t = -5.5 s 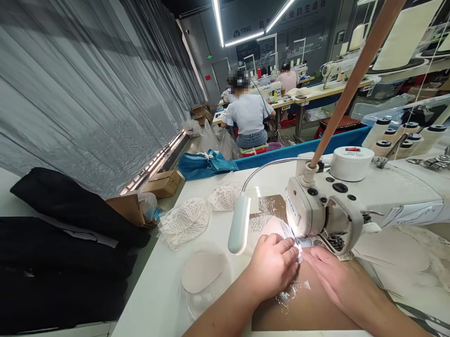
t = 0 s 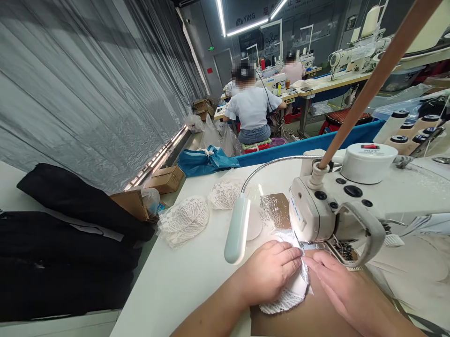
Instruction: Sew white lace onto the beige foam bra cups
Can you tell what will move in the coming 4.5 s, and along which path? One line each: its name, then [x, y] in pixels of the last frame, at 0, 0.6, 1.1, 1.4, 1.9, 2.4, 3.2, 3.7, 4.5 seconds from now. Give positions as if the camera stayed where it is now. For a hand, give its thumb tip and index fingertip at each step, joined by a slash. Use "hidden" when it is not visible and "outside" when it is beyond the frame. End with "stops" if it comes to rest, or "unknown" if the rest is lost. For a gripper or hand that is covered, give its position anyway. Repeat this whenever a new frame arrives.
beige foam bra cup with white lace: [288, 274] [289, 273] [288, 266] [286, 260] [281, 252] [281, 247] [281, 246] [281, 246] [280, 243]
left hand: [296, 275]/[305, 262] [295, 275]/[306, 256] [296, 270]/[306, 257] [299, 267]/[302, 250] [304, 285]/[300, 255] [291, 265]/[285, 270] [288, 270]/[283, 273] [299, 283]/[307, 265] [299, 280]/[303, 257]
right hand: [324, 272]/[302, 257] [327, 269]/[303, 256] [327, 271]/[304, 257] [323, 272]/[303, 256] [321, 268]/[304, 253] [325, 271]/[308, 261] [326, 272]/[303, 255] [336, 275]/[307, 264] [336, 269]/[305, 252]

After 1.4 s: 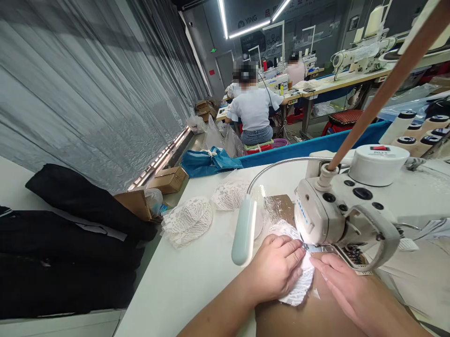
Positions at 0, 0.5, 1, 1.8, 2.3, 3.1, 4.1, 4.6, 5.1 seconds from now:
beige foam bra cup with white lace: [291, 262] [286, 254] [285, 250] [285, 248] [286, 248] [285, 245] [282, 245] [282, 242] [282, 239]
left hand: [304, 270]/[307, 253] [310, 288]/[305, 258] [296, 268]/[290, 272] [293, 273]/[288, 275] [305, 286]/[313, 267] [305, 283]/[309, 260] [308, 297]/[313, 282] [308, 286]/[314, 272] [304, 275]/[309, 259]
right hand: [329, 275]/[308, 258] [327, 272]/[309, 255] [331, 274]/[313, 263] [333, 275]/[308, 258] [343, 279]/[312, 267] [343, 272]/[310, 254] [338, 291]/[321, 296] [339, 292]/[320, 294] [340, 291]/[315, 288]

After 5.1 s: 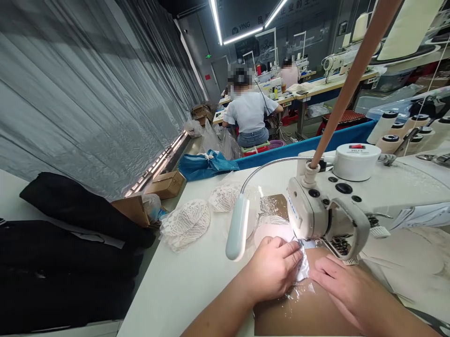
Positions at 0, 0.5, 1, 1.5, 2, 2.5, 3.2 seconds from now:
beige foam bra cup with white lace: [278, 238] [273, 232] [269, 229] [285, 272] [285, 271] [284, 266] [279, 249]
left hand: [299, 271]/[304, 255] [293, 262]/[303, 252] [293, 256]/[296, 244] [306, 287]/[303, 264] [312, 285]/[310, 260] [311, 282]/[310, 257] [298, 264]/[302, 248]
right hand: [334, 285]/[311, 283] [338, 266]/[305, 251] [335, 267]/[307, 252] [334, 266]/[313, 257] [324, 286]/[316, 291] [325, 283]/[317, 291] [331, 275]/[305, 262]

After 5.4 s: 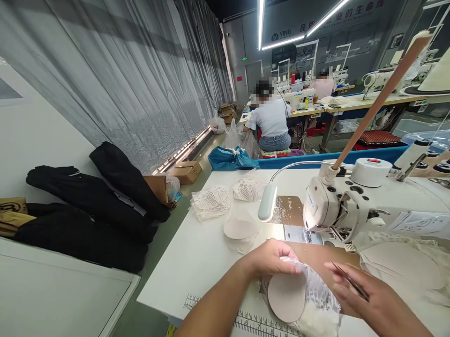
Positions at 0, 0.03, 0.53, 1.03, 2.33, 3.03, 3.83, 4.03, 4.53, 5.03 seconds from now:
beige foam bra cup with white lace: [290, 295] [289, 295] [290, 292] [292, 294] [300, 300] [297, 296] [298, 299] [299, 300] [302, 298] [309, 300]
small black thread snips: [351, 282] [342, 276] [322, 268] hidden [322, 271] [328, 264] [318, 272] [324, 264] [332, 262] [325, 277]
left hand: [305, 274]/[298, 270] [305, 275]/[299, 271] [293, 271]/[287, 265] [305, 273]/[306, 271] [297, 281]/[293, 276] [307, 277]/[305, 276] [309, 280]/[305, 283] [309, 279]/[309, 279] [303, 283]/[299, 269] [286, 271]/[279, 264]
right hand: [333, 280]/[322, 265] [325, 278]/[316, 264] [310, 269]/[304, 267] unknown

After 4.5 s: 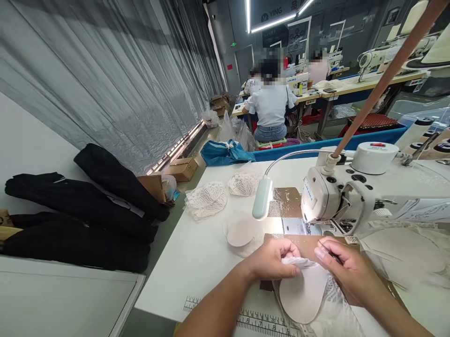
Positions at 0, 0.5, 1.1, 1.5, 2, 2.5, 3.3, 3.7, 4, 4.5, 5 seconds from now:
beige foam bra cup with white lace: [303, 293] [312, 299] [310, 295] [311, 293] [314, 292] [316, 271] [312, 270] [303, 268] [295, 257] [296, 256] [292, 252]
small black thread snips: [333, 255] [324, 271] [324, 269] [324, 257] [319, 265] [333, 255] [316, 256] [315, 257] [314, 256] [316, 261] [314, 257]
left hand: [303, 278]/[298, 263] [286, 268]/[278, 260] [305, 271]/[301, 265] [310, 269]/[306, 267] [312, 270]/[303, 272] [310, 247]/[302, 246] [297, 247]/[307, 248] [300, 252]/[309, 237] [296, 246]/[308, 233] [302, 247]/[309, 240] [299, 242]/[306, 236]
right hand: [314, 248]/[325, 264] [307, 267]/[306, 277] [307, 265]/[316, 279] [317, 255]/[306, 255] [310, 264]/[305, 268] [316, 252]/[328, 261] [332, 261]/[307, 244] [329, 259]/[306, 240] [328, 260]/[304, 238] [335, 264]/[307, 244] [334, 262]/[307, 239]

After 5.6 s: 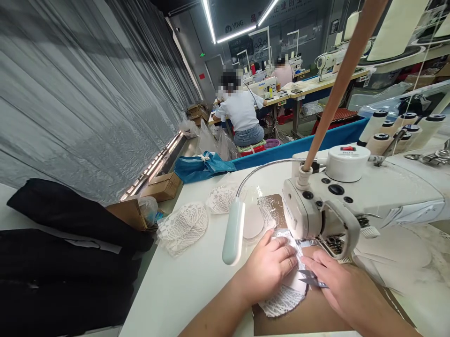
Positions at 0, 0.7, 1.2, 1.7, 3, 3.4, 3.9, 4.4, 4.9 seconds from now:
beige foam bra cup with white lace: [253, 223] [253, 223] [253, 223] [258, 261] [285, 333] outside outside outside [296, 331]
beige foam bra cup with white lace: [285, 276] [284, 268] [306, 331] [327, 331] outside stops
small black thread snips: [311, 278] [321, 261] [320, 299] hidden [311, 272] [312, 291] [310, 290] [306, 280] [308, 268]
left hand: [293, 266]/[299, 262] [285, 260]/[295, 252] [278, 275]/[290, 266] [266, 248]/[263, 244] [300, 300]/[297, 291] [305, 307]/[299, 299] [300, 313]/[298, 300] unknown
right hand: [333, 280]/[301, 258] [321, 261]/[305, 254] [320, 295]/[301, 292] [321, 317]/[335, 325] [306, 270]/[297, 269] [302, 292]/[303, 298] [296, 288]/[301, 292] [291, 284]/[301, 292] [305, 270]/[296, 266]

